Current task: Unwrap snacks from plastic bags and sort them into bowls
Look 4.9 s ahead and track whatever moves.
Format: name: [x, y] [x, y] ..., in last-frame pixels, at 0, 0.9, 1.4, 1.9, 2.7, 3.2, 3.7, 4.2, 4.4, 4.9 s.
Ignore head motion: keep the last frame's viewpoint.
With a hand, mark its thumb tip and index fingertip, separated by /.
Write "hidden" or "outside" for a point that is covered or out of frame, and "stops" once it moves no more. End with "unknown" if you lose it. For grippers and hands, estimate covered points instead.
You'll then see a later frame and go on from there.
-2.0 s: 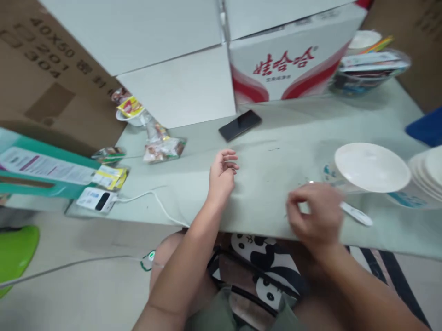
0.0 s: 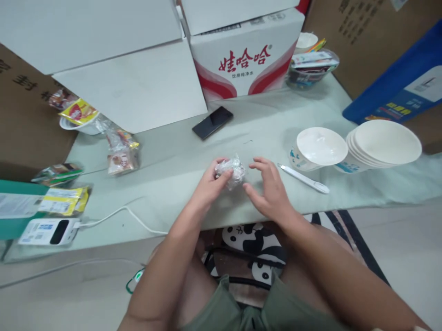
white utility knife: [304, 179] [312, 168] [300, 143] [252, 180] [278, 170] [289, 175] stops
paper bowl holding crumpled plastic: [318, 150] [319, 148] [293, 121] stops
green snack packets: [231, 172] [230, 176] [228, 176] [234, 177] [229, 177] [232, 183] [232, 179] [235, 183] [234, 181] [239, 185]
clear plastic wrap: [231, 172] [230, 176] [228, 176] [234, 177] [229, 177] [243, 189] [246, 183] [245, 184] [236, 183] [243, 188]
left hand: [235, 169]/[230, 163] [228, 164]/[231, 165] [227, 166]/[228, 164] [229, 183]/[226, 167] [220, 176]/[219, 177] [236, 190]/[234, 180] [214, 169]/[211, 173] [209, 175]/[208, 167] [222, 186]/[222, 184] [218, 176]/[218, 180]
right hand: [246, 184]/[247, 168] [319, 170]/[309, 155] [300, 149]/[291, 134] [249, 181]/[243, 178] [271, 175]/[268, 167] [261, 193]/[258, 196] [273, 189]/[270, 190] [283, 171]/[272, 164] [247, 189]/[239, 179] [265, 157]/[254, 153]

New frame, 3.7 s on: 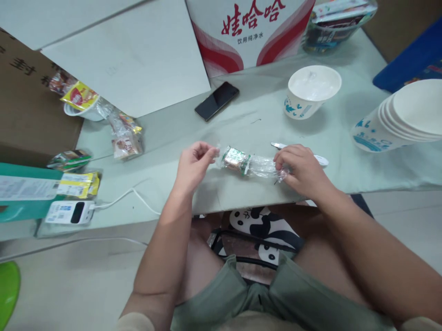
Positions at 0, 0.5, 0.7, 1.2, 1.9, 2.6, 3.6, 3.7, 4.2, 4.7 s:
green snack packets: [237, 160] [240, 164] [239, 162] [245, 167] [233, 178] [238, 182] [242, 171] [255, 159] [230, 170] [225, 171]
clear plastic wrap: [253, 165] [251, 165] [241, 164] [249, 169] [219, 169] [219, 172] [220, 170] [224, 172] [218, 170] [218, 170]
left hand: [217, 148]/[215, 154] [212, 156]/[211, 148] [226, 168]/[227, 166] [222, 157]/[222, 162] [193, 140]/[192, 145] [194, 140]/[194, 145] [213, 172]/[212, 158] [210, 170]/[207, 157] [182, 162]/[172, 148] [85, 179]/[97, 181]
right hand: [282, 171]/[278, 171] [294, 149]/[282, 141] [253, 170]/[244, 160] [274, 134]/[262, 129] [236, 186]/[233, 184] [235, 191]/[233, 178] [238, 182]/[242, 168] [248, 173]/[254, 158] [230, 173]/[225, 162] [98, 149]/[107, 151]

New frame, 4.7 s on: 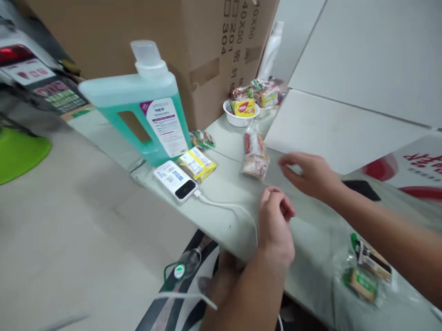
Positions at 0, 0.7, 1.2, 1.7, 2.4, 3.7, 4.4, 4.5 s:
green snack packets: [366, 271] [366, 271] [366, 271] [366, 271] [409, 262] [386, 270] [353, 257] [362, 259]
clear plastic wrap: [363, 276] [363, 276] [363, 276] [363, 276] [385, 248] hidden [320, 242] [321, 240]
white plastic bowl: [241, 114] [235, 104] [242, 87] outside outside [424, 245] stops
left hand: [289, 195]/[281, 197] [270, 180]/[266, 191] [277, 189]/[271, 197] [324, 197]/[308, 199] outside/[439, 273] unknown
right hand: [282, 165]/[277, 167] [242, 97]/[241, 99] [266, 67]/[256, 79] unknown

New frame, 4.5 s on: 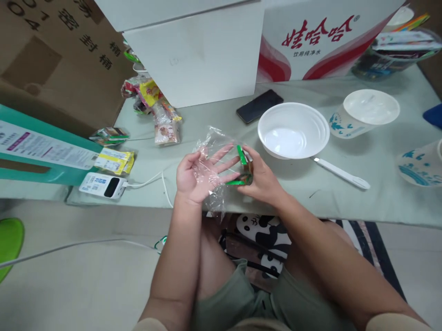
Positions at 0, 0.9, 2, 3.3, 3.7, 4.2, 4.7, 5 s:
green snack packets: [243, 167] [255, 180] [306, 148] [298, 136] stops
clear plastic wrap: [213, 171] [228, 165] [211, 135] [257, 169] [274, 175] [258, 160] [251, 157] [252, 157]
left hand: [203, 149]/[208, 158] [241, 145]/[235, 140] [205, 122]/[207, 99] [260, 159]/[266, 140] [268, 158]/[271, 155] [242, 122]/[239, 136] [235, 117]/[233, 131] [231, 116]/[230, 130]
right hand: [236, 183]/[239, 148] [265, 176]/[255, 159] [319, 148]/[300, 141] [330, 159]/[327, 161] [376, 148]/[368, 150] [329, 164]/[325, 170] [318, 175]/[316, 162] [324, 172]/[319, 159]

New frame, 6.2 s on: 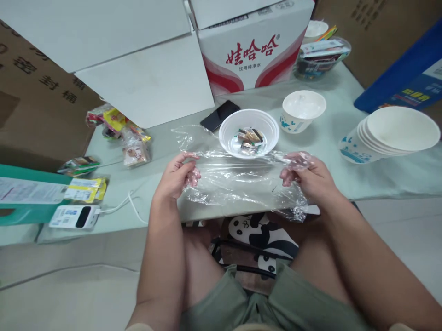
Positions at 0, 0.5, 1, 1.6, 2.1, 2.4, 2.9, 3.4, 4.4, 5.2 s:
clear plastic wrap: [238, 177] [254, 179] [250, 182] [256, 193] [261, 197] [264, 199] [262, 183] [265, 178] [292, 159] hidden
left hand: [198, 164]/[195, 159] [212, 161]/[207, 160] [215, 162]/[210, 159] [226, 167]/[224, 145] [260, 169]/[257, 167] [248, 157]/[253, 171] [257, 174]/[250, 158] [262, 171]/[259, 165] [307, 170]/[304, 150] unknown
right hand: [283, 163]/[281, 161] [301, 157]/[307, 158] [293, 173]/[294, 174] [260, 189]/[260, 186] [281, 166]/[271, 164] [302, 169]/[283, 179] [277, 178]/[279, 163] [277, 171]/[275, 168] [305, 159]/[305, 161] [317, 147]/[311, 149]

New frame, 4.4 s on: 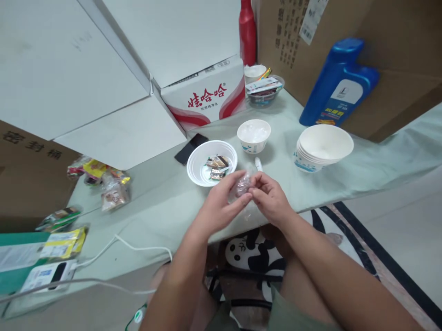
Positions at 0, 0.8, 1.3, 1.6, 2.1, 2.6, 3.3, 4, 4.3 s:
white utility knife: [259, 165] [259, 165] [259, 165] [259, 165] [259, 165] [259, 165] [259, 165] [261, 173] [256, 187]
clear plastic wrap: [243, 186] hidden hidden [252, 134] stops
pinkish plastic-wrapped snack bundle: [115, 199] [115, 199] [115, 199] [115, 199] [115, 199] [115, 199] [195, 208] [212, 213] [213, 210]
right hand: [246, 187]/[251, 186] [262, 172]/[259, 174] [255, 176]/[252, 179] [261, 171]/[261, 184] [209, 211]/[230, 225] [124, 212]/[105, 203] [198, 207]/[188, 210] [260, 182]/[261, 178] [239, 194]/[251, 189]

